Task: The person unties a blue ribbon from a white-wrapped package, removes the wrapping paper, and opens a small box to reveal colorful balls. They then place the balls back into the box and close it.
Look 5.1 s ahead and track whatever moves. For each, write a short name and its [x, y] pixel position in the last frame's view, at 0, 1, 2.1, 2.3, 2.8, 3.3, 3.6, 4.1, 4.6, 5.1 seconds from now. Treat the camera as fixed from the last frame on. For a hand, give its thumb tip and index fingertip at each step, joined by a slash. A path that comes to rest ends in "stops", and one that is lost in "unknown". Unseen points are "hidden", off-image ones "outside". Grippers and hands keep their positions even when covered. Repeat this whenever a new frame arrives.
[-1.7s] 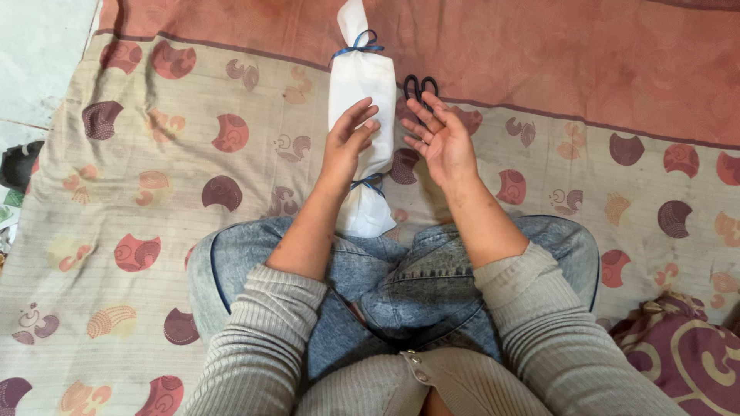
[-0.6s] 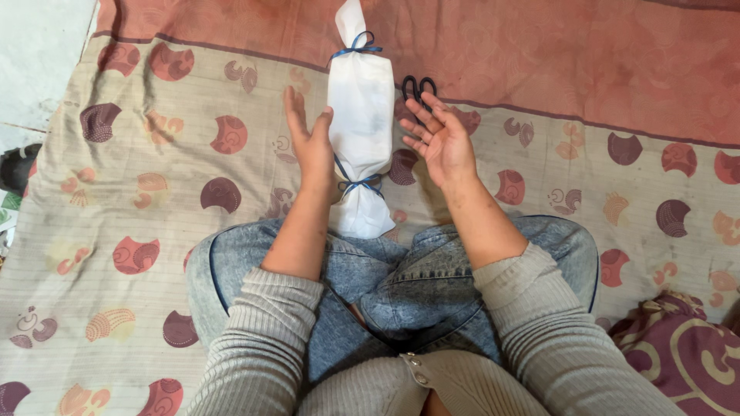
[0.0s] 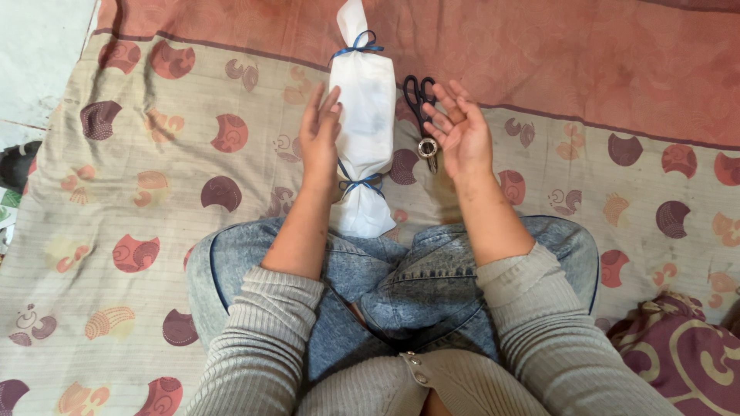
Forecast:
white wrapping sheet: [364, 116] [364, 116] [367, 104] stops
blue ribbon: [362, 183] [362, 183] [367, 163] [367, 170] [366, 162] [374, 154] [373, 159] [381, 160] [357, 172] [354, 173]
left hand: [335, 111]/[321, 87] [336, 127]/[315, 121] [337, 131]/[347, 128] [337, 135]/[337, 130] [363, 154]/[354, 158] [312, 133]/[310, 144] [315, 115]/[318, 121] [378, 172]/[369, 169] [369, 162]/[367, 151] [315, 147]/[314, 142]
right hand: [462, 100]/[451, 82] [399, 136]/[413, 101] [395, 128]/[403, 113] [385, 136]/[398, 113] [381, 160]/[387, 160] [400, 157]/[408, 154] [397, 156]/[406, 156] [404, 128]/[408, 136] [355, 178]/[358, 173] [388, 170]/[378, 164]

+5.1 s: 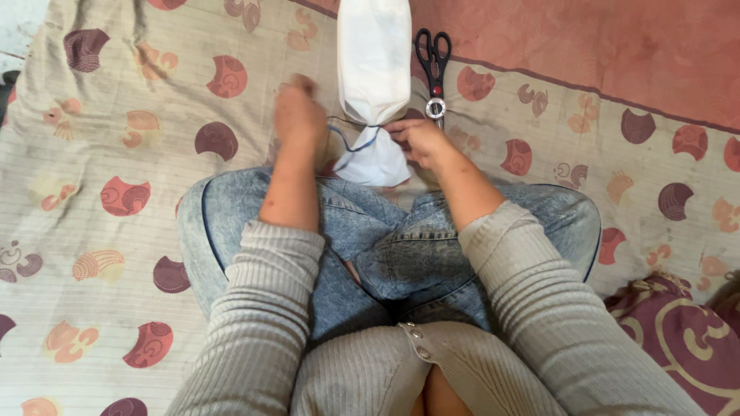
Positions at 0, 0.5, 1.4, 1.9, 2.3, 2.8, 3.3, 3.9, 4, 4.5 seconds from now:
white wrapping sheet: [375, 60] [379, 53] [386, 54] [393, 52] [388, 61] [388, 61] [388, 61] [399, 42] [413, 39] [392, 70]
blue ribbon: [361, 136] [376, 115] [391, 113] [313, 175] [372, 128] [374, 116] [375, 130] [362, 96] [305, 78] [215, 123]
left hand: [321, 103]/[320, 97] [378, 127]/[369, 117] [389, 137]/[378, 119] [380, 104]/[377, 115] [345, 73]/[355, 95] [247, 88]/[262, 93] [307, 81]/[249, 64] [340, 103]/[346, 103] [278, 89]/[281, 77] [305, 68]/[275, 46]
right hand: [396, 136]/[386, 129] [389, 122]/[377, 122] [403, 104]/[402, 109] [348, 186]/[351, 177] [387, 137]/[389, 133] [445, 92]/[437, 96] [450, 82]/[462, 76] [426, 85]/[424, 98] [445, 72]/[438, 88] [405, 136]/[434, 137]

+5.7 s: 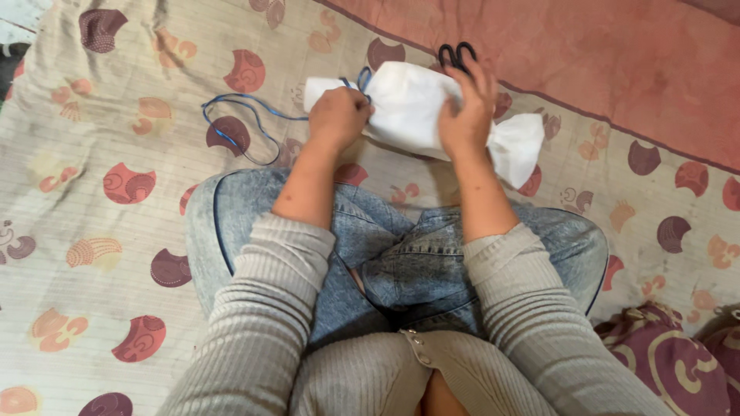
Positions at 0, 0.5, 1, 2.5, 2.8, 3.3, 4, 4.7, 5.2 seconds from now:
blue ribbon: [361, 83] [348, 91] [348, 86] [335, 76] [338, 76] [330, 81] [285, 62] [264, 86] [281, 97]
left hand: [371, 108]/[364, 105] [282, 24]/[293, 30] [362, 102]/[345, 103] [280, 54]/[290, 53] [298, 59]/[304, 64] [293, 89]/[298, 92] [274, 63]/[276, 64] [344, 95]/[337, 91] [356, 98]/[355, 105]
right hand: [444, 103]/[445, 73] [396, 123]/[385, 98] [396, 121]/[384, 97] [395, 125]/[382, 102] [394, 123]/[383, 100] [394, 127]/[382, 103] [394, 126]/[383, 102] stops

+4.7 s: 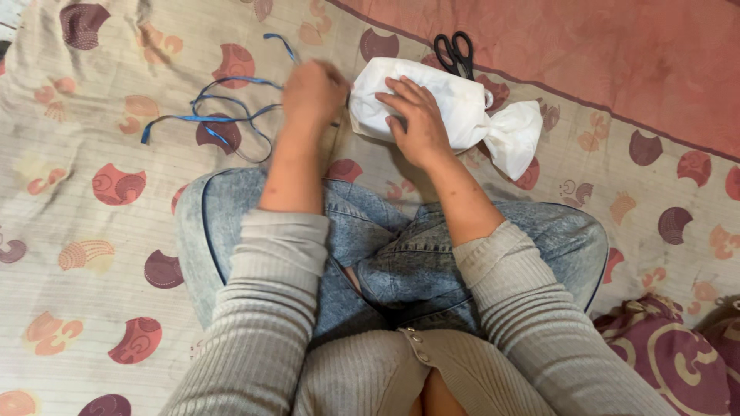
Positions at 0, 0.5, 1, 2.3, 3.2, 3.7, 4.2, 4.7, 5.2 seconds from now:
white wrapping sheet: [417, 104] [420, 103] [419, 103] [424, 99] [421, 101] [414, 101] [418, 105] [416, 112] [395, 90]
blue ribbon: [260, 81] [279, 91] [329, 56] [355, 94] [274, 77] [255, 78] [234, 79] [189, 50] [189, 50]
left hand: [341, 89]/[335, 86] [354, 93]/[352, 99] [307, 29]/[301, 13] [343, 111]/[337, 112] [136, 43]/[151, 35] unknown
right hand: [390, 120]/[378, 96] [390, 119]/[380, 91] [389, 119]/[377, 94] [416, 83]/[420, 79] [402, 90]/[406, 87] [406, 98]/[410, 91] [408, 102]/[412, 95] [429, 121]/[457, 78] [442, 86]/[430, 97]

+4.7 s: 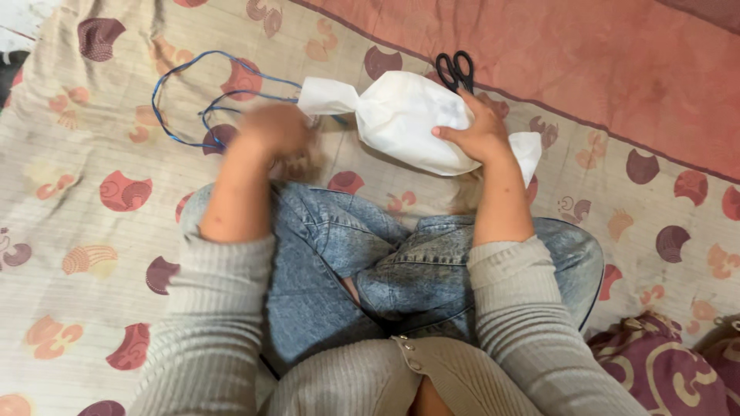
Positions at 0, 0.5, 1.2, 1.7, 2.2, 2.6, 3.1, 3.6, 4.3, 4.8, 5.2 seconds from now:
white wrapping sheet: [419, 121] [406, 101] [402, 106] [416, 111] [479, 108] [486, 107] [397, 35] [350, 19] [307, 4] [306, 15] [306, 15]
cream box lid with label: hidden hidden [378, 60] [314, 42] [393, 59] [404, 64] [439, 56] [478, 55] [436, 49] [416, 94] [424, 83]
left hand: [306, 138]/[295, 135] [364, 87]/[349, 72] [390, 100]/[349, 70] [288, 55]/[306, 49] [357, 51]/[378, 54] [347, 54]/[366, 69] outside unknown
right hand: [431, 130]/[458, 89] [445, 97]/[434, 107] [395, 124]/[385, 93] [456, 124]/[465, 93] [418, 93]/[424, 74] [436, 95]/[417, 75] [443, 89]/[475, 68] [477, 80]/[503, 77] [463, 84]/[442, 76] [440, 112]/[440, 115] [387, 129]/[457, 82]

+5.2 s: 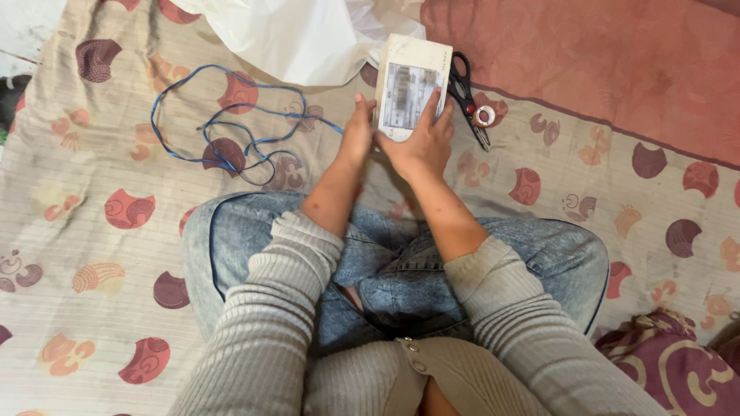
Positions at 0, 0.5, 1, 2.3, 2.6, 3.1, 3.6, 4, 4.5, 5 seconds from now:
cream box lid with label: [412, 90] [403, 88] [400, 83] [511, 62] [493, 74] [490, 76] [490, 76] [490, 76] [495, 77] [404, 70]
packet of colorful balls: hidden hidden hidden [385, 88] [385, 88] [388, 87] [387, 94] [329, 89] [339, 127] [338, 123]
left hand: [360, 95]/[379, 103] [355, 99]/[371, 94] [352, 99]/[383, 111] [370, 105]/[353, 73] [366, 106]/[353, 72] [374, 99]/[358, 74] [371, 90]/[356, 75] [326, 76]/[325, 75] [344, 117]/[319, 109] [340, 120]/[312, 94]
right hand: [378, 135]/[444, 88] [381, 129]/[450, 72] [388, 125]/[457, 67] [530, 72]/[534, 45] [465, 102]/[513, 60] [381, 133]/[375, 112] [377, 123]/[387, 113] [354, 136]/[352, 110] [467, 107]/[530, 78] [369, 125]/[420, 79]

